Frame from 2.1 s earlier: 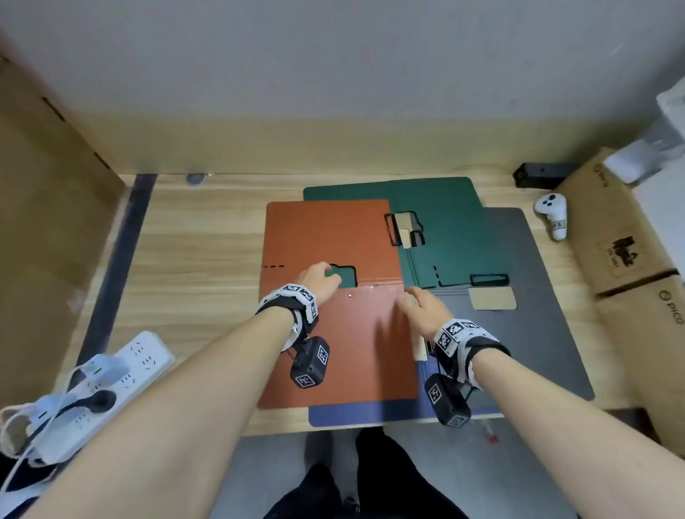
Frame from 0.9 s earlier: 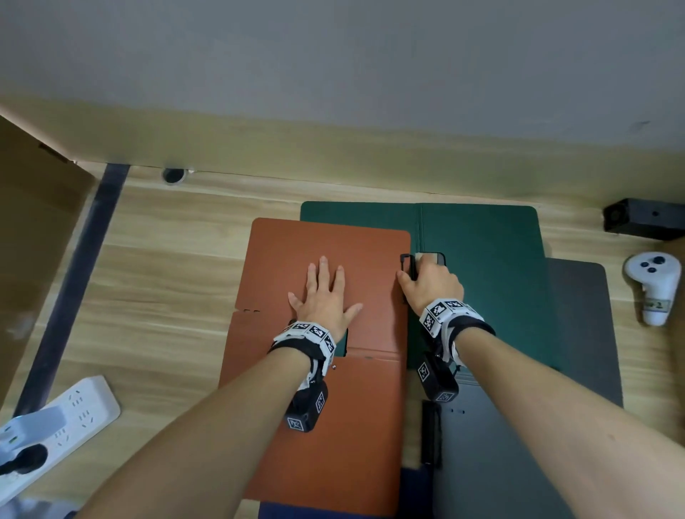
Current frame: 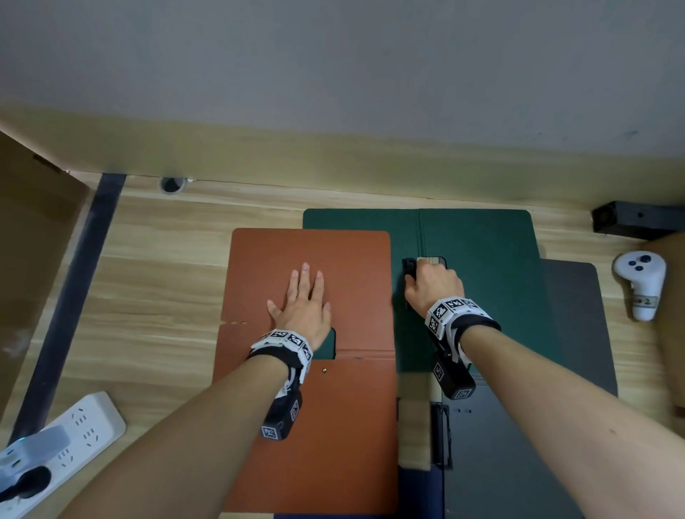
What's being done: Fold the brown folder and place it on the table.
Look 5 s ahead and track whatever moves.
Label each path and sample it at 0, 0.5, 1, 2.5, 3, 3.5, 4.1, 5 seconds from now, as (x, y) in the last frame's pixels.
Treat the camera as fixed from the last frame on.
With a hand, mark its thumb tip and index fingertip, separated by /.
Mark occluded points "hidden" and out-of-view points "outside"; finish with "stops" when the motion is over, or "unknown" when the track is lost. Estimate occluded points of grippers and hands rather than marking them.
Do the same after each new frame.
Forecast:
brown folder: (306, 358) (296, 366) (294, 366) (326, 359) (344, 370) (350, 342) (355, 347) (309, 318)
left hand: (328, 304)/(320, 275) (281, 315)/(285, 283) (228, 350)/(216, 341) (355, 413)/(364, 403) (386, 435)/(390, 416) (336, 376)/(346, 365) (339, 281)/(325, 247) (219, 273)/(206, 269)
right hand: (411, 275)/(423, 276) (397, 308)/(411, 295) (369, 357)/(382, 353) (501, 327)/(547, 296) (456, 389)/(465, 392) (448, 386)/(450, 379) (455, 379)/(457, 377) (395, 381)/(401, 377)

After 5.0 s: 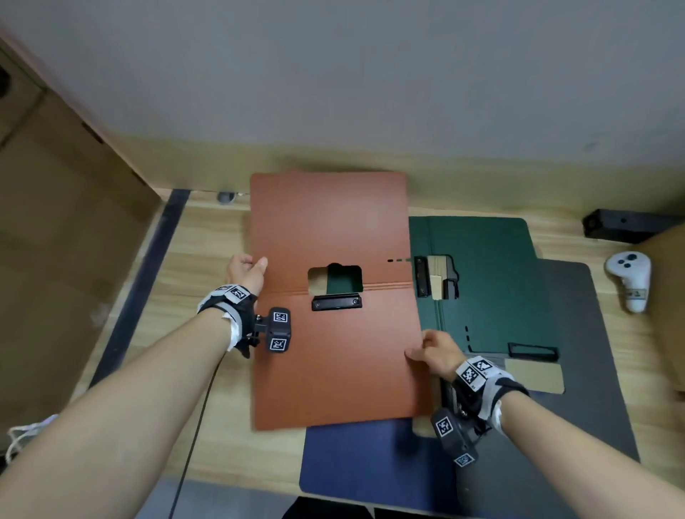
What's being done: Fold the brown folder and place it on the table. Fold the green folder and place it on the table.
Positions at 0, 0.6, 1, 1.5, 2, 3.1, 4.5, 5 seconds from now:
brown folder: (336, 297) (348, 347) (361, 352) (393, 399) (421, 401) (362, 335) (265, 305) (265, 305)
green folder: (455, 280) (455, 280) (455, 280) (455, 280) (455, 280) (455, 280) (455, 280) (438, 283)
left hand: (265, 260)/(254, 258) (277, 376)/(262, 382) (301, 395)/(283, 403) (322, 440)/(320, 442) (343, 458)/(350, 449) (317, 369)/(302, 354) (323, 321)/(330, 301) (446, 342)/(453, 307)
right hand: (408, 353)/(413, 347) (441, 336)/(448, 327) (435, 355)/(447, 320) (462, 380)/(463, 365) (462, 414)/(467, 391) (410, 327)/(423, 320) (433, 332)/(428, 325) (532, 369)/(531, 346)

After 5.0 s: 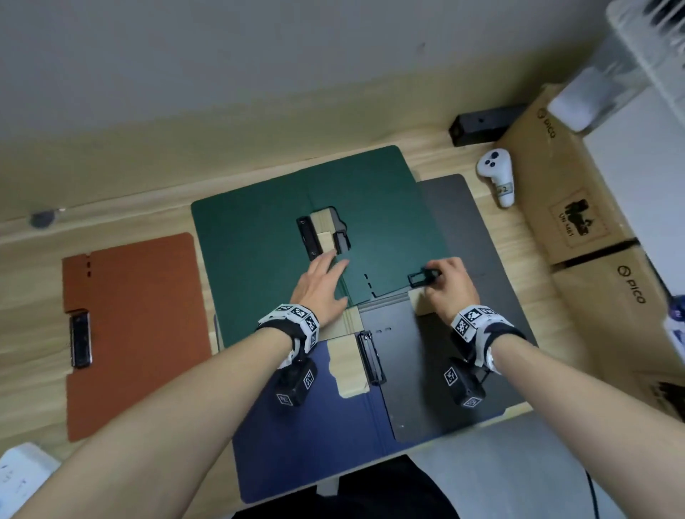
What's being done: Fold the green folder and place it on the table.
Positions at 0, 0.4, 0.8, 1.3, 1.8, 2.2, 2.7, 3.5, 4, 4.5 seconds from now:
green folder: (319, 241) (322, 237) (321, 236) (308, 246) (304, 247) (305, 244) (309, 250) (318, 287) (309, 291) (219, 313)
gray folder: (439, 321) (439, 306) stops
left hand: (346, 298)/(344, 260) (367, 303)/(362, 252) (369, 302)/(359, 255) (359, 306)/(343, 259) (349, 306)/(335, 262) (267, 313)/(257, 289) (271, 355)/(269, 307) (303, 194)/(289, 122) (240, 145)/(229, 140) (62, 255)/(46, 247)
right hand: (430, 292)/(425, 270) (420, 289)/(422, 271) (421, 288)/(424, 270) (424, 290)/(427, 273) (419, 279)/(433, 268) (408, 251)/(430, 244) (425, 255)/(442, 247) (450, 253)/(450, 249) (416, 240)/(419, 237) (325, 329)/(338, 313)

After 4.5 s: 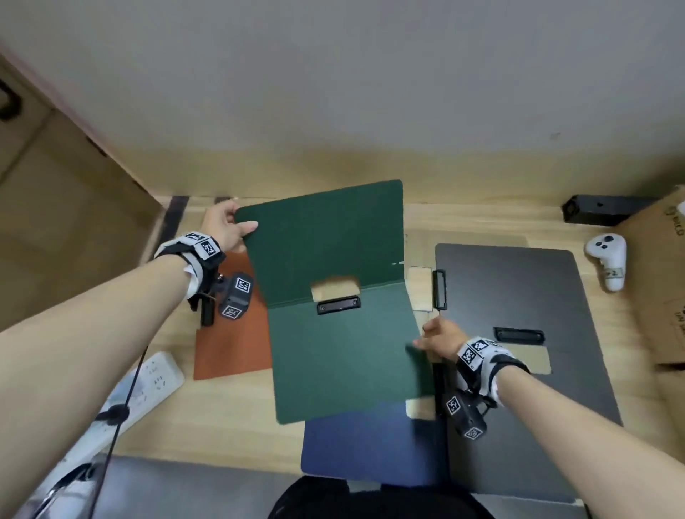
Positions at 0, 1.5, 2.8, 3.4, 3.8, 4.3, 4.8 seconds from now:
green folder: (337, 300) (359, 296) (412, 305) (406, 294) (335, 286) (263, 295) (272, 295)
left hand: (255, 224)/(248, 217) (265, 303)/(251, 301) (369, 337)/(357, 317) (360, 330)/(355, 328) (292, 316)/(280, 304) (221, 327)/(205, 316) (226, 320)/(215, 296)
right hand: (410, 345)/(424, 336) (439, 324)/(460, 308) (467, 329)/(471, 324) (461, 320)/(457, 311) (380, 304)/(385, 296) (298, 318)/(300, 309) (312, 327)/(305, 328)

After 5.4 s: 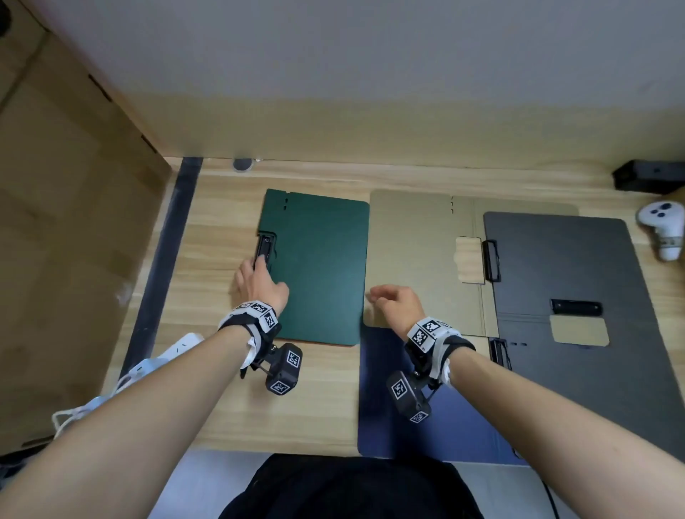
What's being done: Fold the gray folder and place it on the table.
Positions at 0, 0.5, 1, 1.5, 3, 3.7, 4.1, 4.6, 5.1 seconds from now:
gray folder: (578, 326) (578, 326) (566, 327) (564, 323) (572, 325) (575, 326) (573, 325) (574, 327) (582, 328)
left hand: (276, 287)/(260, 258) (403, 311)/(413, 294) (458, 330)/(451, 305) (511, 361)/(488, 361) (510, 261)/(487, 270) (500, 252)/(476, 261) (495, 291)/(491, 298) (506, 375)/(510, 378) (521, 382)/(513, 370)
right hand: (376, 302)/(368, 296) (513, 349)/(506, 343) (590, 321)/(583, 303) (563, 315)/(563, 299) (571, 311)/(570, 297) (573, 314)/(576, 301) (572, 317)/(574, 301) (575, 321)/(576, 307) (581, 319)/(584, 309)

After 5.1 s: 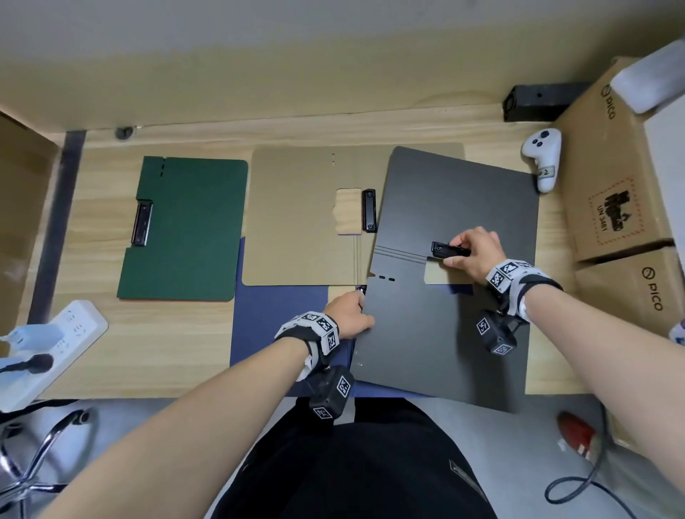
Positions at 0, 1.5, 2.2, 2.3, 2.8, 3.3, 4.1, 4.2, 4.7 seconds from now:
gray folder: (449, 270) (292, 243) (332, 242) (332, 245) (348, 254) (324, 220) (184, 232) stops
left hand: (371, 323)/(363, 313) (180, 229)/(170, 209) (282, 209)/(273, 219) (302, 217)/(302, 231) (293, 280)/(285, 266) (276, 245)/(269, 244) (131, 256)/(124, 247) (130, 255)/(126, 248) (124, 253)/(123, 234)
right hand: (445, 261)/(451, 251) (398, 254)/(405, 256) (402, 241)/(404, 249) (402, 238)/(403, 247) (400, 277)/(402, 273) (382, 251)/(374, 243) (233, 255)/(247, 237) (230, 251)/(248, 234) (248, 243)/(253, 237)

